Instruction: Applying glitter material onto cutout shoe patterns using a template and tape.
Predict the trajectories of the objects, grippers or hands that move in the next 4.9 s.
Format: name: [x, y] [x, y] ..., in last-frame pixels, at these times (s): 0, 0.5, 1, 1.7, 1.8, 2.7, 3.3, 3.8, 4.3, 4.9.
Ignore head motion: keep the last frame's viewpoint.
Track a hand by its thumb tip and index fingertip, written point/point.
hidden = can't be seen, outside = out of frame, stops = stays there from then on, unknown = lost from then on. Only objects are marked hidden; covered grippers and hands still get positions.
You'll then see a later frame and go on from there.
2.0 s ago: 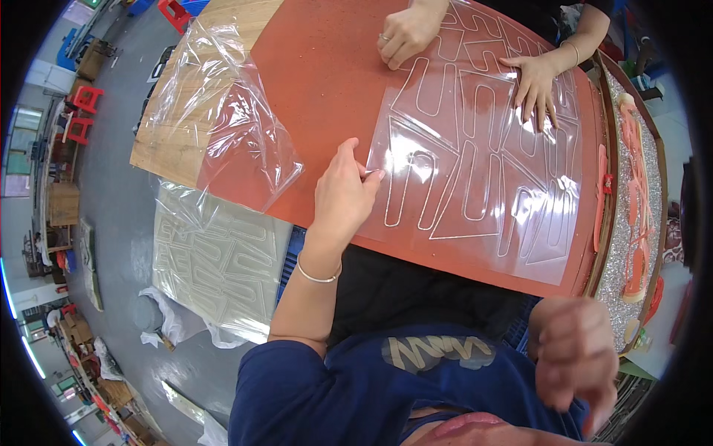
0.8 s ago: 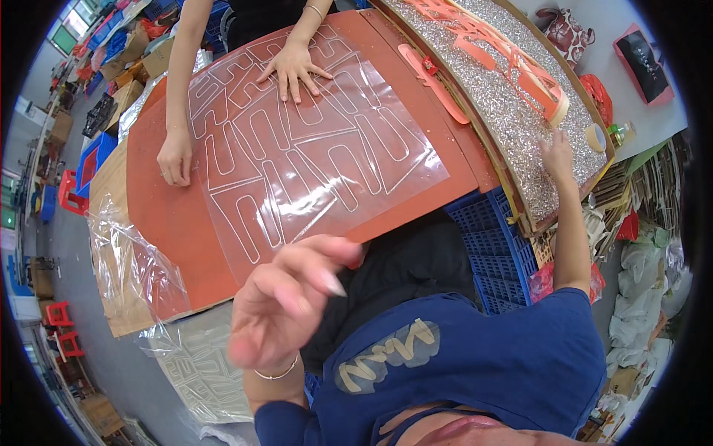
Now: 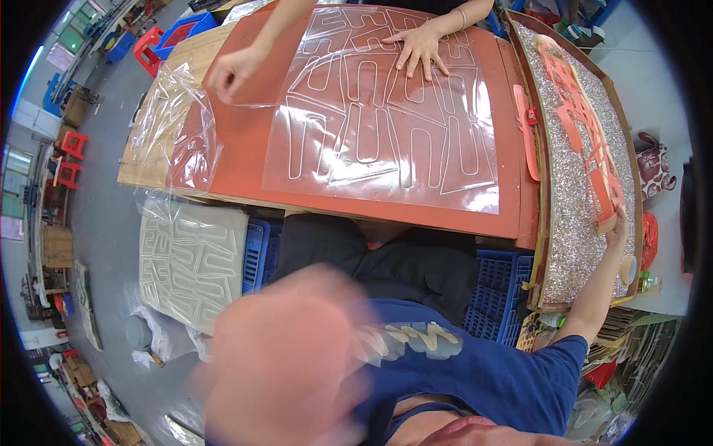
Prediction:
orange cutout template with taped border: [582, 125] [574, 110] [544, 118] [520, 105] [529, 100] [556, 87] [562, 79] [375, 60] [400, 48] [423, 48]
left hand: outside outside [287, 434]/[239, 435] [465, 115]/[471, 97] [490, 87]/[503, 66] outside unknown
right hand: [620, 203]/[614, 197] [589, 159]/[595, 150] [525, 157]/[505, 133] [520, 198]/[510, 168] [540, 196]/[538, 163] [580, 204]/[588, 184] [571, 190]/[581, 168] [518, 128]/[507, 119] [410, 141]/[378, 155] [510, 142]/[469, 120]

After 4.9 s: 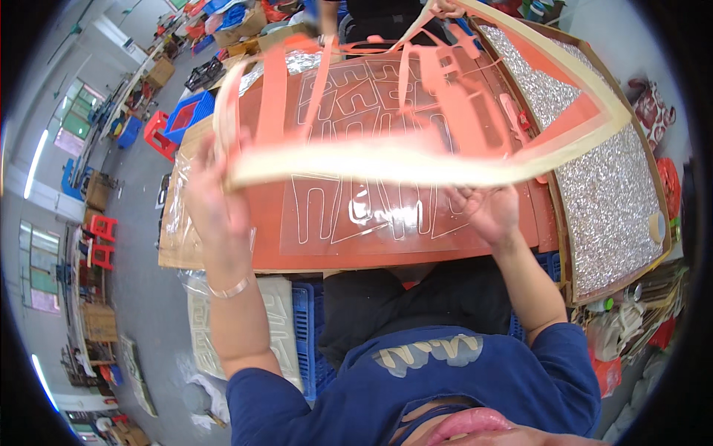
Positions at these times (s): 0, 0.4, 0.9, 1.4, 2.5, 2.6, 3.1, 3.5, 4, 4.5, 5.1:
orange cutout template with taped border: [407, 95] [392, 143] [398, 126] [386, 126] [380, 162] [378, 160] [378, 163] [377, 166] [378, 167] [376, 166] [372, 168]
left hand: [223, 152]/[214, 133] [270, 234]/[268, 223] [271, 226]/[270, 213] [258, 222]/[259, 214] [260, 227]/[264, 231] [255, 226]/[260, 229] [267, 233]/[271, 239] [265, 236]/[268, 242] [264, 238]/[267, 245] [264, 236]/[268, 243] [270, 234]/[272, 243]
right hand: [505, 162]/[463, 155] [535, 159]/[496, 152] [525, 168]/[507, 153] [547, 164]/[537, 139] [505, 218]/[497, 203] [510, 216]/[501, 201] [504, 229]/[498, 219] [501, 236]/[498, 226] [499, 234]/[497, 218] stops

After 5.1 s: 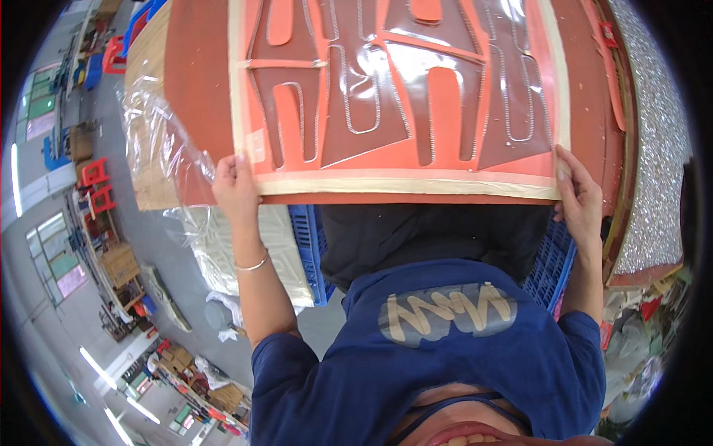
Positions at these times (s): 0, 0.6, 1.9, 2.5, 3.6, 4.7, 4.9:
orange cutout template with taped border: [381, 39] [385, 34] [382, 31] [382, 31] [382, 31] [388, 9] [389, 9]
left hand: [238, 153]/[244, 161] [246, 147]/[248, 154] [277, 144]/[260, 124] [326, 152]/[305, 107] [320, 132]/[300, 89] [402, 42]/[402, 32] [401, 46]/[402, 32]
right hand: [561, 173]/[558, 149] [541, 157]/[553, 117] unknown

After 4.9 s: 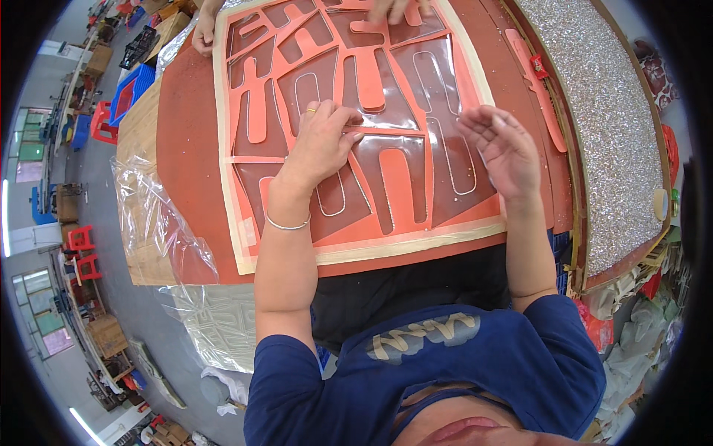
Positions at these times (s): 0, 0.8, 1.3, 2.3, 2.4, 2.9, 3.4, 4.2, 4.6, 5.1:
orange cutout template with taped border: [345, 103] [336, 112] [337, 109] [338, 108] [335, 108] [336, 105] [332, 111] [330, 110] [330, 106] [336, 103]
left hand: [357, 137]/[356, 124] [337, 142]/[323, 124] [339, 133]/[330, 127] [335, 126]/[329, 119] [330, 127]/[327, 119] [339, 126]/[341, 115] [370, 136]/[378, 125] [399, 130]/[401, 122] [402, 133]/[393, 129] [389, 128]/[385, 125]
right hand: [500, 119]/[481, 108] [418, 124]/[419, 101] [423, 127]/[419, 116] [421, 132]/[420, 123] [432, 125]/[430, 116] [439, 117]/[436, 103] [422, 113]/[421, 97] [428, 105]/[423, 97] [427, 112]/[425, 106] [425, 123]/[421, 118]

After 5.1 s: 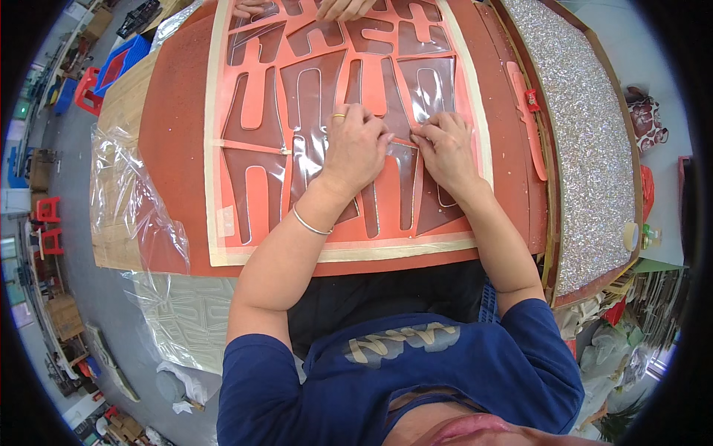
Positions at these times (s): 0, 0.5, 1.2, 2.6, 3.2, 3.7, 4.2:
orange cutout template with taped border: [345, 103] [339, 101] [341, 104] [324, 96] stops
long orange rounded strip: [527, 118] [527, 118] [527, 118] [524, 118] [519, 134] [517, 136] [479, 133]
left hand: [386, 136]/[382, 132] [332, 124]/[328, 118] [334, 124]/[332, 117] [386, 186]/[384, 135] [322, 336]/[393, 342] [456, 428]/[502, 407] [539, 338]/[549, 308]
right hand: [420, 136]/[418, 131] [400, 138]/[403, 137] [431, 89]/[434, 77] [512, 95]/[514, 99] [513, 125]/[523, 122] [513, 112]/[518, 96] [469, 97]/[464, 94]

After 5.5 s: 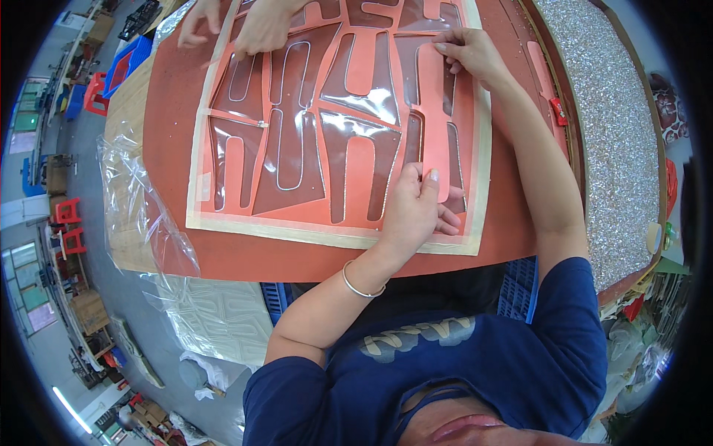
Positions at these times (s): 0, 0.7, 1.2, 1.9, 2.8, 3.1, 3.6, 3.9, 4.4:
long orange rounded strip: [550, 98] [550, 98] [550, 98] [550, 98] [550, 98] [549, 99] [548, 100] [541, 99] [553, 65]
left hand: [434, 169]/[440, 179] [431, 172]/[438, 181] [429, 171]/[434, 180] [424, 165]/[430, 183] [441, 242]/[435, 205] [443, 252]/[429, 199] [458, 248]/[446, 206] [449, 241]/[439, 209] [447, 255]/[446, 223]
right hand: [436, 44]/[435, 43] [435, 48]/[435, 45] [435, 53]/[438, 52] [454, 122]/[419, 110] [451, 171]/[426, 149] [521, 67]/[526, 70] [535, 59]/[538, 59] [531, 60]/[534, 69] [550, 27]/[551, 24]

